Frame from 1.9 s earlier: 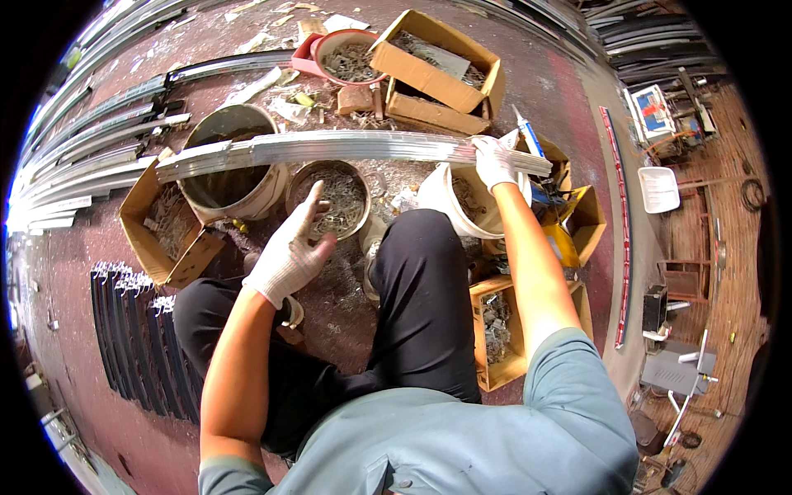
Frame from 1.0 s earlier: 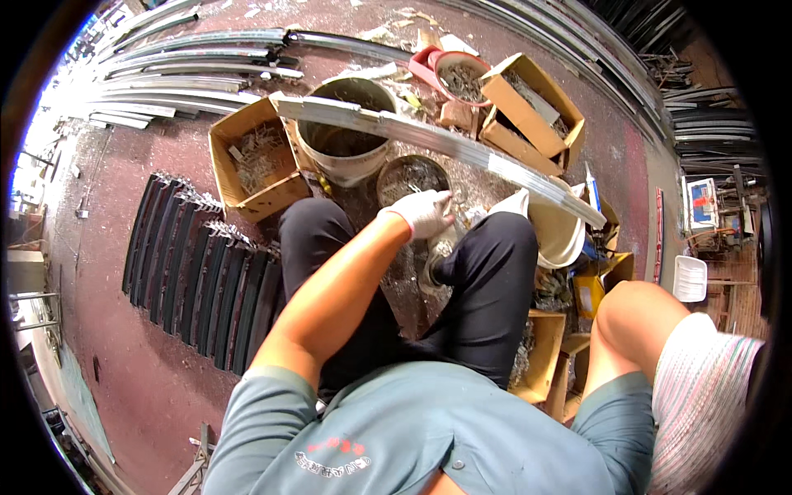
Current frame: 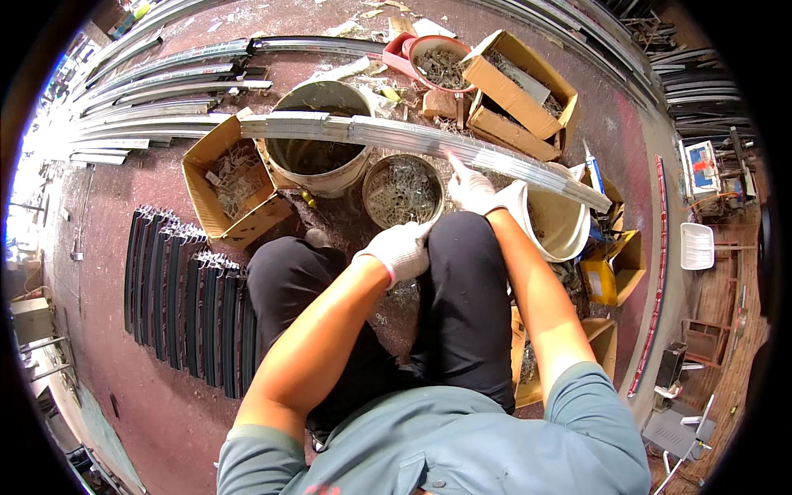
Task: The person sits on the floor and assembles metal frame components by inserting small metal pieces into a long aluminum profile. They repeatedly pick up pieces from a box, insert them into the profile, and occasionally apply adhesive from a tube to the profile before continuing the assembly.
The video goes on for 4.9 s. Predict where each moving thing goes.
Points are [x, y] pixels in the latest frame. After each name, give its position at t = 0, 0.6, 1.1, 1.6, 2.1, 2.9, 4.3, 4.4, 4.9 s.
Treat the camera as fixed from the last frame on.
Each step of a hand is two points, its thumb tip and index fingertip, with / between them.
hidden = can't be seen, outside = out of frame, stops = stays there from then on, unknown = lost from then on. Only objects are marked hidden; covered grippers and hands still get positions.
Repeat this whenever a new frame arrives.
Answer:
left hand: [431, 248]/[434, 227] [418, 252]/[423, 234] [424, 253]/[429, 236] [427, 254]/[434, 236] [431, 253]/[439, 232] [431, 253]/[438, 235] [364, 365]/[368, 364] [362, 368]/[364, 366] [368, 371]/[373, 369]
right hand: [454, 175]/[446, 146] [453, 163]/[455, 136] [469, 169]/[473, 143] [485, 175]/[493, 149] [503, 179]/[513, 154] [536, 186]/[547, 168] [525, 345]/[533, 337] [522, 342]/[532, 334] [522, 335]/[529, 333]

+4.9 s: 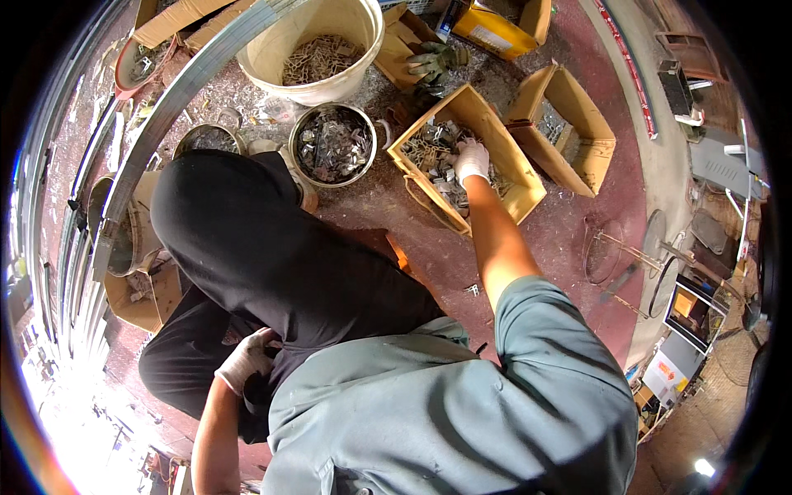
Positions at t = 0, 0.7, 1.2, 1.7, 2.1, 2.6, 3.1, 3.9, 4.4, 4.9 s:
handful of small metal corner connectors: hidden hidden hidden hidden hidden hidden hidden [487, 166] [343, 43] [100, 223]
left hand: [277, 347]/[281, 341] [286, 344]/[290, 332] [281, 330]/[281, 328] [286, 342]/[283, 340] [283, 339]/[283, 332] [289, 337]/[293, 337] [283, 339]/[288, 331] [283, 319]/[283, 314] [166, 213]/[175, 201] [94, 232]/[106, 198]
right hand: [451, 157]/[459, 148] [458, 168]/[455, 150] [457, 169]/[458, 153] [454, 167]/[455, 147] [446, 165]/[459, 148] [448, 160]/[459, 146] [447, 152]/[454, 136] [479, 167]/[484, 169] [348, 65]/[349, 55] [102, 209]/[114, 198]

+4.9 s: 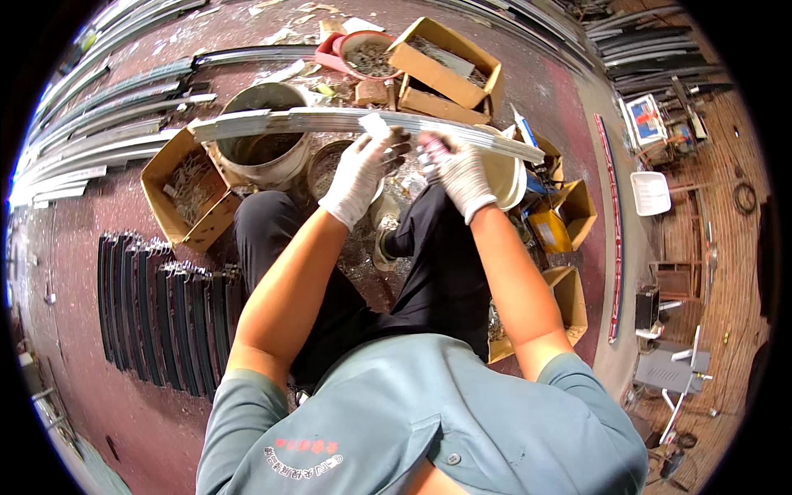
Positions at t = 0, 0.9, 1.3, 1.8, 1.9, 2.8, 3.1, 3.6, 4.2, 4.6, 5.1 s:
handful of small metal corner connectors: [384, 131] [370, 150] [510, 129] hidden hidden hidden hidden hidden hidden hidden hidden
handful of small metal corner connectors: hidden hidden hidden hidden hidden hidden hidden hidden hidden [501, 286] [497, 146]
left hand: [389, 130]/[399, 128] [380, 178]/[381, 155] [411, 198]/[401, 167] [403, 190]/[400, 164] [405, 192]/[402, 166] [369, 187]/[367, 175] [283, 192]/[280, 176] [204, 221]/[193, 215] [212, 215]/[200, 206] [222, 209]/[214, 197] [415, 142]/[411, 133]
right hand: [422, 138]/[416, 140] [364, 164]/[383, 139] [504, 122]/[511, 125] [499, 128]/[498, 133] [504, 131]/[501, 134] [503, 291]/[501, 286] [490, 310]/[491, 297] [488, 296]/[492, 288] [478, 294]/[488, 288] [496, 292]/[506, 287] [494, 164]/[510, 141]

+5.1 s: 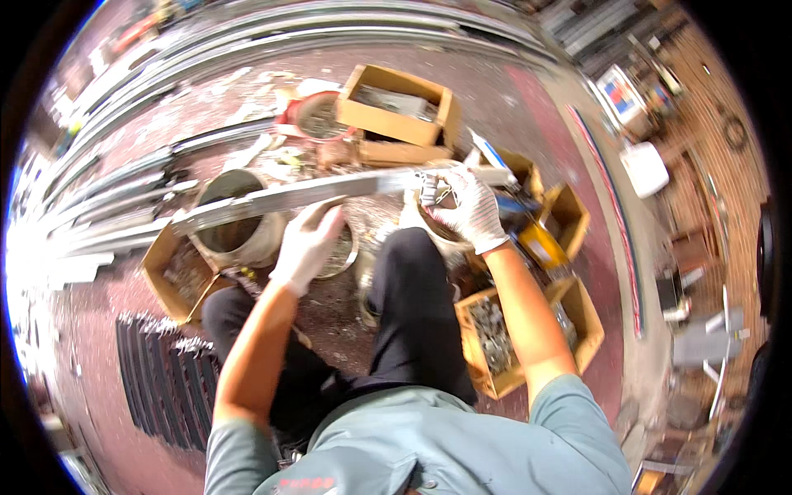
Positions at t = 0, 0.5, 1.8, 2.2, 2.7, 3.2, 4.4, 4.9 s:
bundle of long silver aluminum profiles: [340, 188] [340, 188] [340, 188] [340, 188] [340, 188] [340, 188] [316, 191] [304, 193]
handful of small metal corner connectors: [432, 189] [279, 199] [265, 190] [271, 195] hidden hidden hidden hidden
left hand: [339, 214]/[339, 204] [260, 183]/[280, 181] [240, 202]/[254, 180] [266, 198]/[279, 184] [303, 234]/[307, 227] [327, 244]/[328, 233] [257, 202]/[256, 198] [196, 212]/[186, 209]
right hand: [433, 209]/[443, 180] [283, 180]/[281, 166] [279, 179]/[270, 158] [271, 215]/[271, 182] [456, 162]/[465, 162] [482, 168]/[483, 166] [474, 170]/[476, 160] [476, 167]/[476, 154]

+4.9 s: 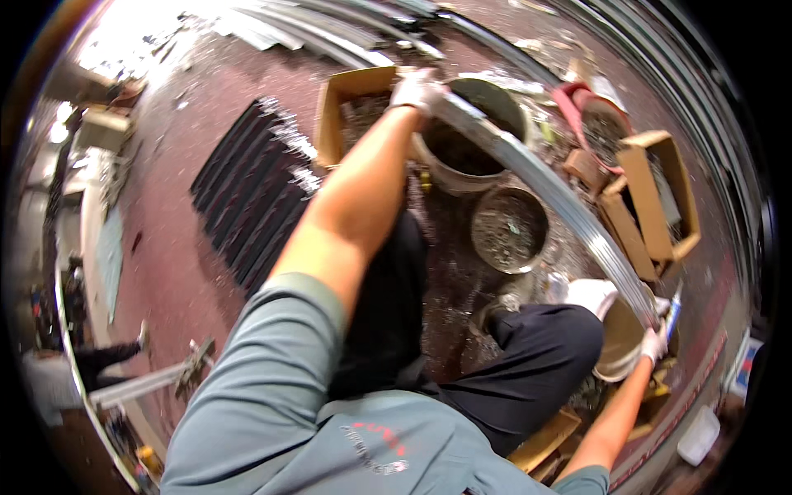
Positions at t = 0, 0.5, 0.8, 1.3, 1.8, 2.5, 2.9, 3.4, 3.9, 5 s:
bundle of long silver aluminum profiles: [554, 192] [559, 205] [557, 201] [557, 205] [554, 204] [554, 203] [578, 228] [582, 230] [564, 229] [531, 209]
caulking gun with blue and white adhesive tube: [672, 317] [672, 317] [672, 317] [672, 317] [672, 317] [672, 317] [672, 317] [672, 317] [657, 336] [562, 298]
left hand: [457, 94]/[447, 80] [488, 131]/[440, 76] [484, 129]/[441, 76] [474, 122]/[430, 68] [499, 132]/[500, 120] [485, 137]/[491, 128] [478, 130]/[485, 121] [465, 123]/[474, 110] [456, 131]/[473, 105] [480, 263]/[490, 216]
right hand: [653, 332]/[663, 322] [647, 347]/[660, 334] [646, 345]/[660, 333] [644, 343]/[658, 332] [643, 343]/[659, 332] [643, 334]/[655, 324] [642, 336]/[652, 324] [657, 350]/[669, 339] [629, 389]/[640, 398] [688, 436]/[699, 436]

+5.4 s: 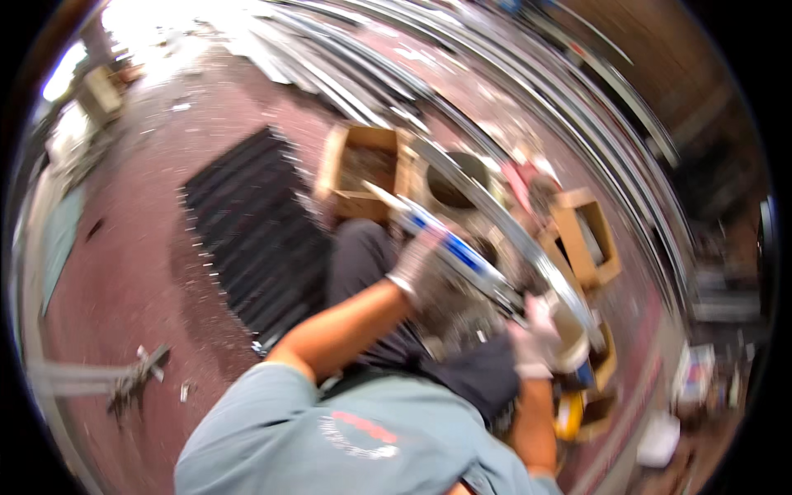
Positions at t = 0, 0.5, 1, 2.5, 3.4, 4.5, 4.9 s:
caulking gun with blue and white adhesive tube: [452, 245] [412, 229] [473, 309] [462, 331] [466, 334] [469, 328] [465, 321]
left hand: [441, 225]/[454, 232] [416, 209]/[414, 212] [466, 330]/[478, 314] [461, 356]/[471, 339] [460, 362]/[476, 341] [474, 339]/[478, 321] [464, 342]/[471, 325]
right hand: [509, 320]/[528, 297] [513, 324]/[523, 310] [494, 302]/[498, 280] [508, 300]/[484, 314] [525, 311]/[496, 326] [508, 308]/[503, 306] [502, 308]/[491, 306]

